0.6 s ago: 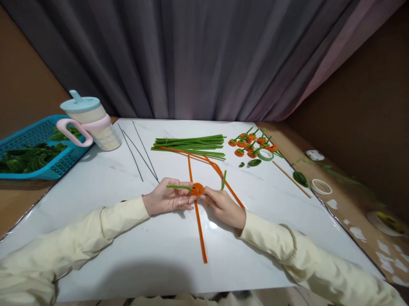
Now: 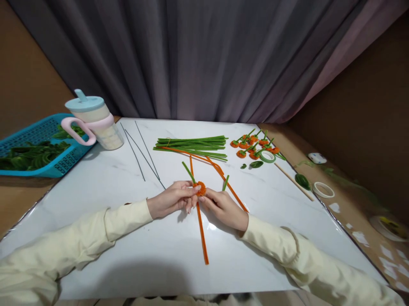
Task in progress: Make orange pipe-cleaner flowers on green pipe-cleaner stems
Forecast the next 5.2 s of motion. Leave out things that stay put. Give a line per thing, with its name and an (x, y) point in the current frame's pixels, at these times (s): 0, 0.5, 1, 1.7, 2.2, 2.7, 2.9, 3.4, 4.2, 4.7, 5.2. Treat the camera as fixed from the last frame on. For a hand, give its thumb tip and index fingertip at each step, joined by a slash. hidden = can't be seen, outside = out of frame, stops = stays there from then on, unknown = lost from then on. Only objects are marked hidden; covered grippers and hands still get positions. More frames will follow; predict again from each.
orange pipe-cleaner flower with green stem: (200, 189) (197, 191) (203, 192) (202, 196) (203, 192) (204, 193) (203, 194) (203, 198) (205, 199) (206, 202) (206, 203)
straight orange pipe cleaner: (199, 218) (199, 218) (188, 214) (193, 218) stops
left hand: (203, 188)/(197, 196) (201, 190)/(194, 203) (206, 196)/(202, 197) (200, 202)/(199, 203) (204, 195)/(201, 196) (203, 194)/(202, 196) (203, 190)/(199, 198) (201, 196)/(199, 202) (202, 197)/(202, 199) (197, 205)/(206, 202) (196, 210)/(202, 213)
right hand: (201, 197)/(204, 207) (199, 200)/(206, 211) (206, 194)/(204, 190) (205, 199)/(205, 201) (206, 191)/(204, 188) (205, 192)/(205, 189) (204, 195)/(206, 195) (204, 198)/(203, 200) (205, 198)/(206, 184) (206, 202)/(208, 187) (207, 205)/(200, 192)

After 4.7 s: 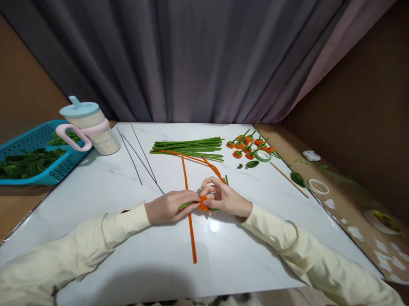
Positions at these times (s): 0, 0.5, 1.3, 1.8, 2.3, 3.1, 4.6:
orange pipe-cleaner flower with green stem: (203, 203) (203, 204) (204, 208) (204, 208) (204, 206) (201, 194) (201, 190)
left hand: (194, 207)/(203, 203) (193, 212)/(200, 215) (196, 215)/(205, 210) (200, 211)/(200, 201) (200, 209)/(203, 196) (195, 193)/(199, 189) (197, 177)/(199, 193)
right hand: (203, 204)/(205, 189) (204, 207)/(198, 194) (204, 212)/(201, 196) (204, 210)/(197, 193) (204, 208)/(198, 183) (201, 205)/(204, 189) (213, 190)/(205, 192)

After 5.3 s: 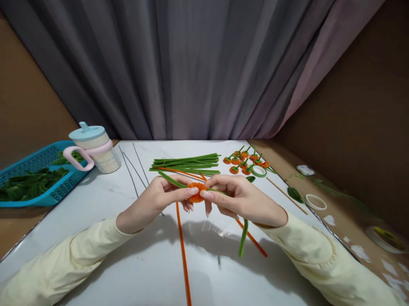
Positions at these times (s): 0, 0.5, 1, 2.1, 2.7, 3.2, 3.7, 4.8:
orange pipe-cleaner flower with green stem: (196, 192) (198, 194) (199, 194) (206, 194) (203, 204) (203, 198) (204, 200) (198, 208)
left hand: (197, 190)/(198, 195) (198, 192)/(199, 194) (200, 191)/(202, 193) (192, 190)/(196, 192) (199, 210)/(195, 211) (199, 197)/(191, 203) (203, 201)/(199, 206) (200, 194)/(201, 199)
right hand: (203, 193)/(201, 199) (211, 197)/(202, 198) (212, 196)/(204, 203) (198, 198)/(206, 196) (196, 218)/(201, 205) (201, 209)/(200, 193) (214, 198)/(204, 194) (203, 205)/(203, 206)

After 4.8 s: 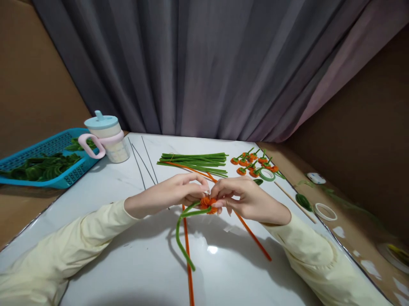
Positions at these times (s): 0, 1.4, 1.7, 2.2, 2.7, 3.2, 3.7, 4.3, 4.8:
orange pipe-cleaner flower with green stem: (208, 205) (207, 210) (210, 213) (205, 207) (206, 204) (206, 206) stops
left hand: (211, 190)/(211, 196) (204, 214)/(199, 220) (213, 215)/(217, 214) (210, 201)/(211, 202) (209, 209)/(210, 196) (207, 211)/(210, 198) (210, 209)/(211, 199) (209, 211)/(210, 201) (210, 212)/(211, 204)
right hand: (213, 202)/(213, 203) (211, 202)/(210, 207) (213, 206)/(210, 205) (204, 225)/(211, 215) (214, 209)/(210, 206) (215, 207)/(209, 206) (217, 208)/(210, 206) (219, 212)/(206, 210) (217, 207)/(208, 210)

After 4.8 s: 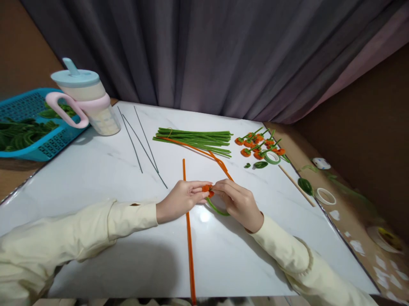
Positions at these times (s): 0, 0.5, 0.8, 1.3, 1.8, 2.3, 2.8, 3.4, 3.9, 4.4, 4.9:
orange pipe-cleaner flower with green stem: (208, 190) (208, 193) (208, 193) (211, 195) (211, 196) (208, 184) (210, 186) (207, 197) (209, 197) (209, 194) (216, 196)
straight orange pipe cleaner: (189, 224) (189, 224) (189, 224) (189, 224) (189, 224) (196, 221) (199, 223) stops
left hand: (214, 195)/(214, 185) (210, 197)/(216, 187) (212, 198)/(217, 190) (214, 188)/(217, 188) (213, 188)/(215, 190) (208, 177)/(212, 178) (213, 179)/(217, 187) (213, 183)/(208, 202) (216, 182)/(216, 203) (217, 186)/(221, 198) (211, 203)/(228, 186)
right hand: (222, 190)/(212, 192) (218, 190)/(210, 196) (217, 191)/(210, 195) (218, 189)/(217, 192) (222, 190)/(219, 193) (215, 195)/(214, 194) (216, 194)/(210, 197) (216, 192)/(216, 196) (217, 194)/(219, 200) (221, 188)/(226, 196) (221, 189)/(215, 204)

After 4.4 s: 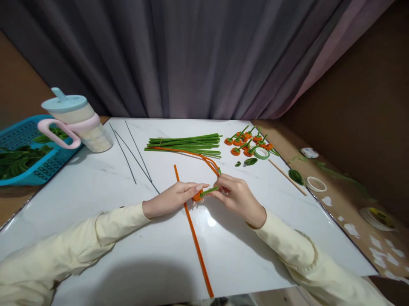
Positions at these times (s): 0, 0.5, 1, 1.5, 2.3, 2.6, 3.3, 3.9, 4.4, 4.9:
orange pipe-cleaner flower with green stem: (198, 196) (204, 197) (208, 202) (206, 195) (203, 195) (202, 196) (200, 201) (198, 204) (208, 183) (203, 181)
left hand: (203, 187)/(210, 198) (201, 204)/(215, 185) (199, 206)/(218, 191) (199, 202)/(215, 187) (203, 191)/(202, 202) (204, 189)/(197, 202) (207, 194)/(207, 204) (205, 199)/(203, 206) (205, 180)/(213, 186) (206, 183)/(204, 183)
right hand: (209, 188)/(215, 195) (206, 189)/(204, 204) (203, 205)/(210, 212) (211, 198)/(208, 205) (215, 195)/(206, 199) (218, 198)/(206, 199) (220, 204)/(207, 206) (209, 205)/(204, 209) (211, 183)/(214, 184) (212, 185)/(203, 180)

